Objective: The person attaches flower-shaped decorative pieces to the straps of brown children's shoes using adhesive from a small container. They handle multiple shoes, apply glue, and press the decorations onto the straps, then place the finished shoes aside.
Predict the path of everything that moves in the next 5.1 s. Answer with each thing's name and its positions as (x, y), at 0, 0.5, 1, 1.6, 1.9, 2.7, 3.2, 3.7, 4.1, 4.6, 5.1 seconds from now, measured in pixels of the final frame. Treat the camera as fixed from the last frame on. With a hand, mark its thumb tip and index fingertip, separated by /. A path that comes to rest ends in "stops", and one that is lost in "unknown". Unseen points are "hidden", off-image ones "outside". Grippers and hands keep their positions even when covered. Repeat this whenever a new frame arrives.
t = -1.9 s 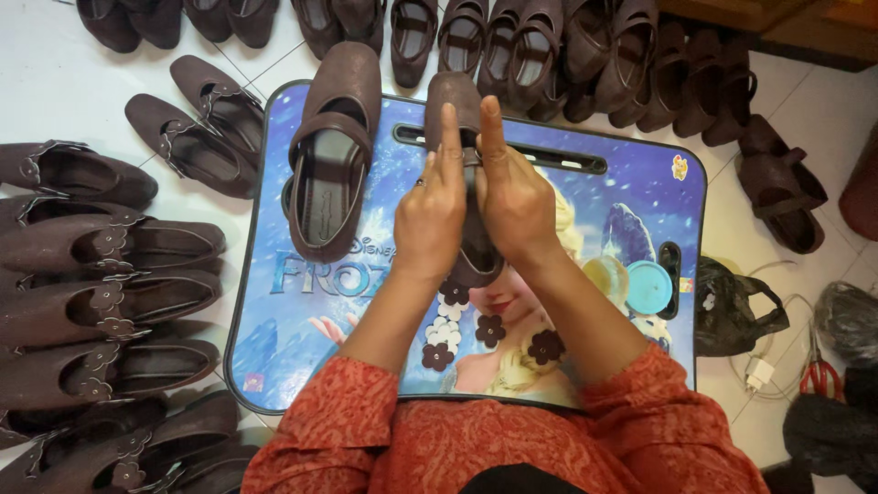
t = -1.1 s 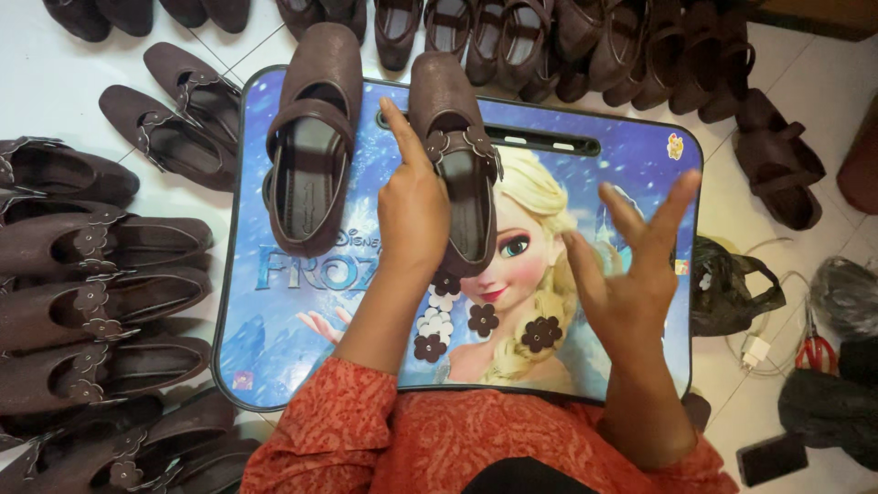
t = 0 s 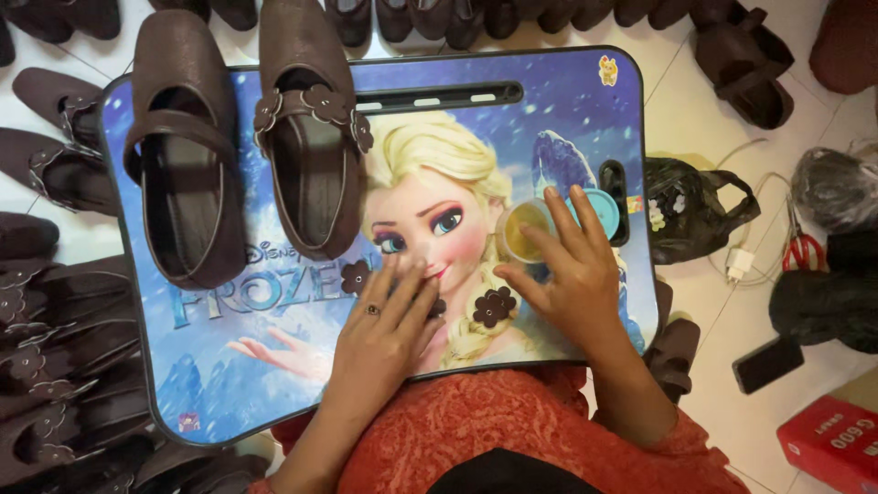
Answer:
brown strap shoe: (184, 148) (184, 148) (184, 148) (184, 148) (184, 148) (184, 148) (184, 148) (184, 148) (184, 148) (138, 183) (146, 204)
brown flower piece with white back: (435, 307) (446, 286) (491, 259) (515, 297) (506, 312) (480, 317) (481, 317) (462, 329) (459, 363) (409, 384) (314, 428)
left hand: (438, 322)/(431, 282) (445, 300)/(443, 285) (490, 277)/(483, 243) (498, 310)/(476, 243) (488, 323)/(465, 253) (456, 325)/(416, 254) (457, 324)/(419, 252) (436, 330)/(409, 256) (441, 352)/(425, 283) (59, 361)/(49, 360) (66, 358)/(38, 361)
right hand: (498, 268)/(528, 229) (522, 282)/(551, 242) (547, 298)/(581, 274) (551, 330)/(539, 311) (531, 328)/(517, 309) (520, 335)/(503, 320) (507, 342)/(489, 324) (513, 332)/(527, 306) (480, 358)/(507, 328) (437, 389)/(480, 330) (348, 429)/(363, 373)

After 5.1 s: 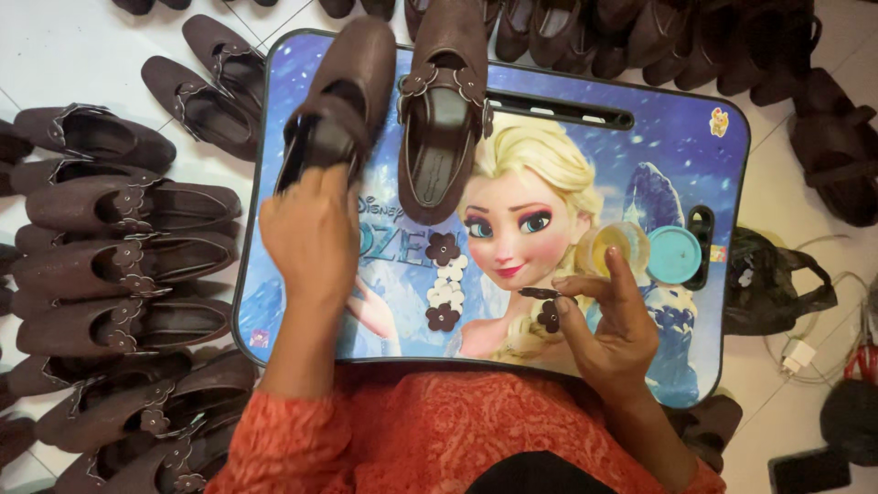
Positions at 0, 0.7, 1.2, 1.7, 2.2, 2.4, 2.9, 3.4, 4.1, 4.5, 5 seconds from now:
brown shoe with several flowers on its strap: (443, 107) (447, 77) stops
brown strap shoe: (336, 123) (321, 182) (321, 182) (321, 182) (315, 195) (315, 238) (432, 254) stops
brown flower piece with white back: (539, 292) (522, 309) (621, 270) (682, 280) (593, 289) (532, 324) (397, 343) (393, 291) (400, 273) (396, 272) (396, 268)
brown flower piece with white back: (442, 248) (442, 248) (496, 251) (565, 254) (559, 260) stops
white flower piece: (451, 270) (451, 270) (509, 273) (569, 276) hidden hidden hidden hidden hidden hidden hidden
white flower piece: (444, 294) (444, 294) (496, 292) (549, 291) (542, 299) stops
left hand: (354, 191)/(342, 185) (445, 207)/(429, 169) (518, 295)/(483, 230) (592, 279)/(577, 216) (378, 219)/(348, 231) (341, 280)/(316, 282) (354, 293)/(368, 302) (356, 254)/(363, 288) (369, 247)/(372, 279) (371, 250)/(391, 275) (395, 275)/(389, 270)
right hand: (562, 303)/(614, 246) (547, 319)/(610, 254) (648, 282)/(741, 242) (707, 292)/(814, 260) (622, 301)/(681, 225) (558, 322)/(606, 230) (425, 341)/(448, 254) (420, 290)/(440, 211) (430, 275)/(459, 193) (425, 275)/(451, 195) (423, 274)/(450, 196)

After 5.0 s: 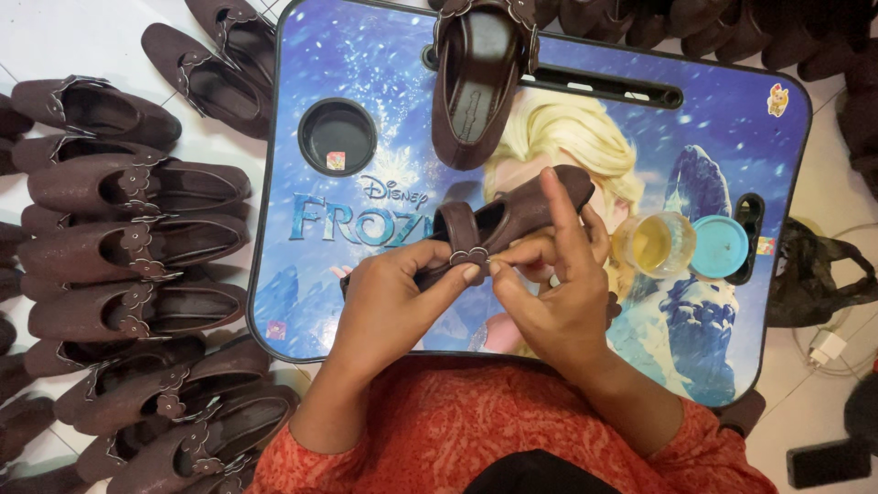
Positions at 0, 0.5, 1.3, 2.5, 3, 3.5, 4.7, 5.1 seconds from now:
brown strap shoe: (471, 236) (473, 232) (472, 230) (494, 246) (415, 267) (491, 273) (464, 260) (477, 253)
brown flower piece with white back: (469, 262) (474, 253) (475, 246) (540, 274) (470, 350) hidden hidden hidden
left hand: (469, 271)/(457, 264) (477, 257)/(464, 257) (479, 255)/(461, 251) (554, 279)/(523, 285) (480, 397)/(463, 337) (616, 341)/(596, 273) (513, 247)/(537, 219) (565, 247)/(578, 233)
right hand: (500, 270)/(546, 176) (497, 262)/(548, 174) (499, 255)/(553, 172) (659, 325)/(766, 316) (699, 349)/(817, 358) (727, 359)/(850, 375) (686, 331)/(804, 330) (735, 346)/(845, 349)

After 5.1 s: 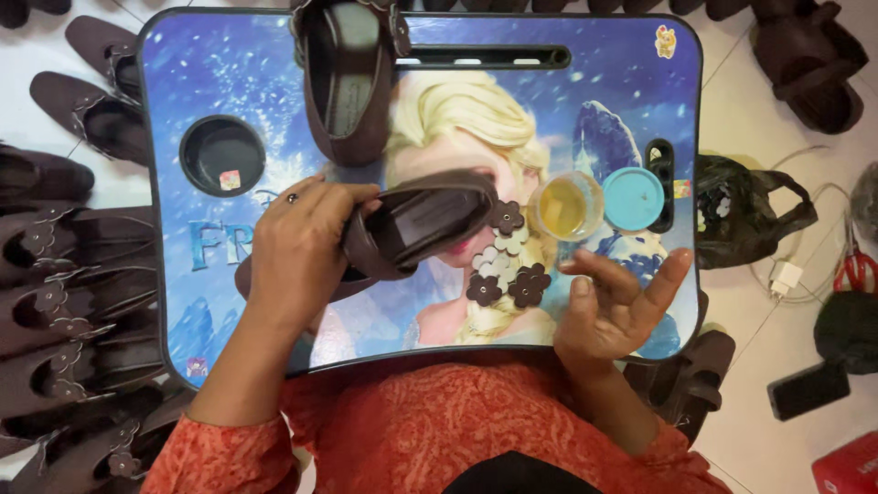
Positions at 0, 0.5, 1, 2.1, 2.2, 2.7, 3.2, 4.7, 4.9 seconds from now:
left hand: (364, 212)/(370, 194) (398, 194)/(400, 176) (379, 230)/(380, 185) (518, 283)/(512, 254) (516, 281)/(511, 258) (478, 306)/(477, 267) (475, 294)/(473, 269) (450, 296)/(445, 248) (455, 298)/(451, 250)
right hand: (585, 282)/(683, 262) (595, 233)/(617, 190) (555, 235)/(582, 188) (599, 312)/(617, 271) (667, 341)/(636, 288) (538, 311)/(529, 290) (541, 312)/(524, 302) (508, 310)/(489, 295) (502, 311)/(485, 293)

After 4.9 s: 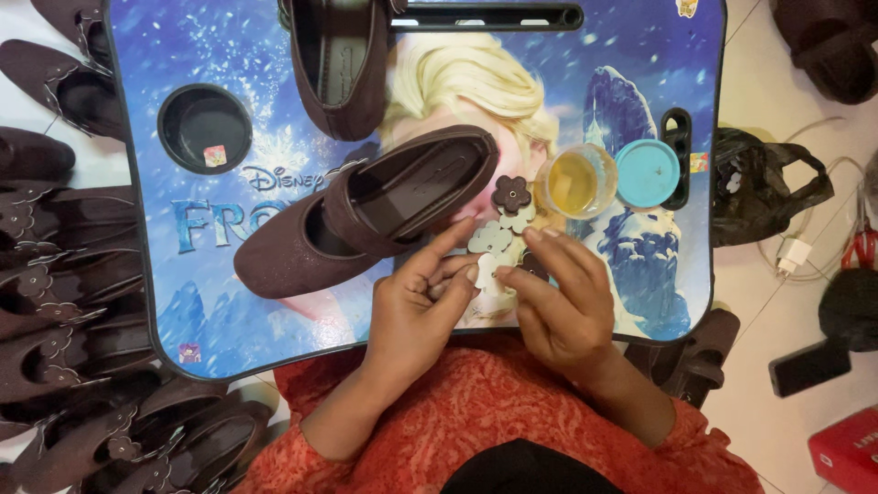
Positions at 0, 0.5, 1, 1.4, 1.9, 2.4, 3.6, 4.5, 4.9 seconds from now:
brown strap shoe: (365, 211) (365, 211) (365, 211) (362, 201) (359, 232) (349, 236) (356, 252) (344, 257) (336, 265)
brown flower piece with white back: (490, 272) (476, 314) (380, 303) (323, 293) (260, 312) (243, 306) (290, 319) (285, 321) (284, 333)
left hand: (473, 274)/(469, 222) (455, 305)/(467, 259) (315, 299)/(302, 288) (299, 289)/(275, 288) (265, 329)/(241, 301) (253, 331)/(230, 310) (290, 325)/(264, 324) (294, 320)/(272, 317) (298, 342)/(275, 328)
right hand: (525, 288)/(508, 269) (502, 301)/(530, 255) (420, 296)/(418, 217) (360, 287)/(338, 204) (308, 300)/(262, 217) (295, 293)/(254, 210) (366, 332)/(446, 264) (314, 318)/(290, 247) (316, 342)/(282, 261)

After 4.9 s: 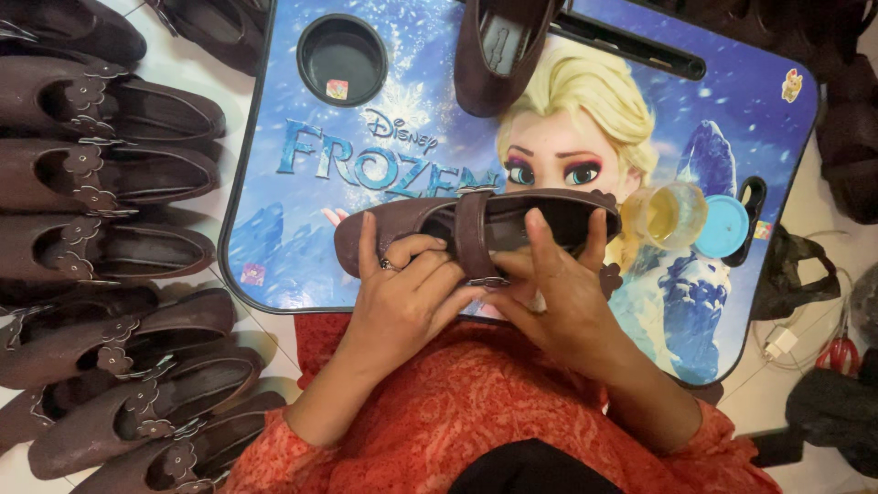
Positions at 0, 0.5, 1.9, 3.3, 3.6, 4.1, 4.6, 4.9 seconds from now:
brown strap shoe: (476, 236) (479, 230) (480, 202) stops
brown flower piece with white back: (486, 281) (487, 274) (509, 248) stops
brown flower piece with white back: hidden hidden (703, 304) (658, 276) (652, 266) (657, 268) (641, 288) (635, 283)
left hand: (475, 294)/(460, 275) (492, 292)/(467, 263) (633, 312)/(622, 281) (648, 278)/(657, 256) (640, 271)/(647, 237) (644, 273)/(654, 240) (628, 290)/(632, 243) (614, 286)/(623, 236)
right hand: (490, 300)/(537, 214) (492, 279)/(529, 219) (683, 319)/(800, 295) (718, 253)/(762, 224) (734, 280)/(780, 255) (719, 309)/(749, 289) (670, 312)/(672, 286) (644, 314)/(647, 290)

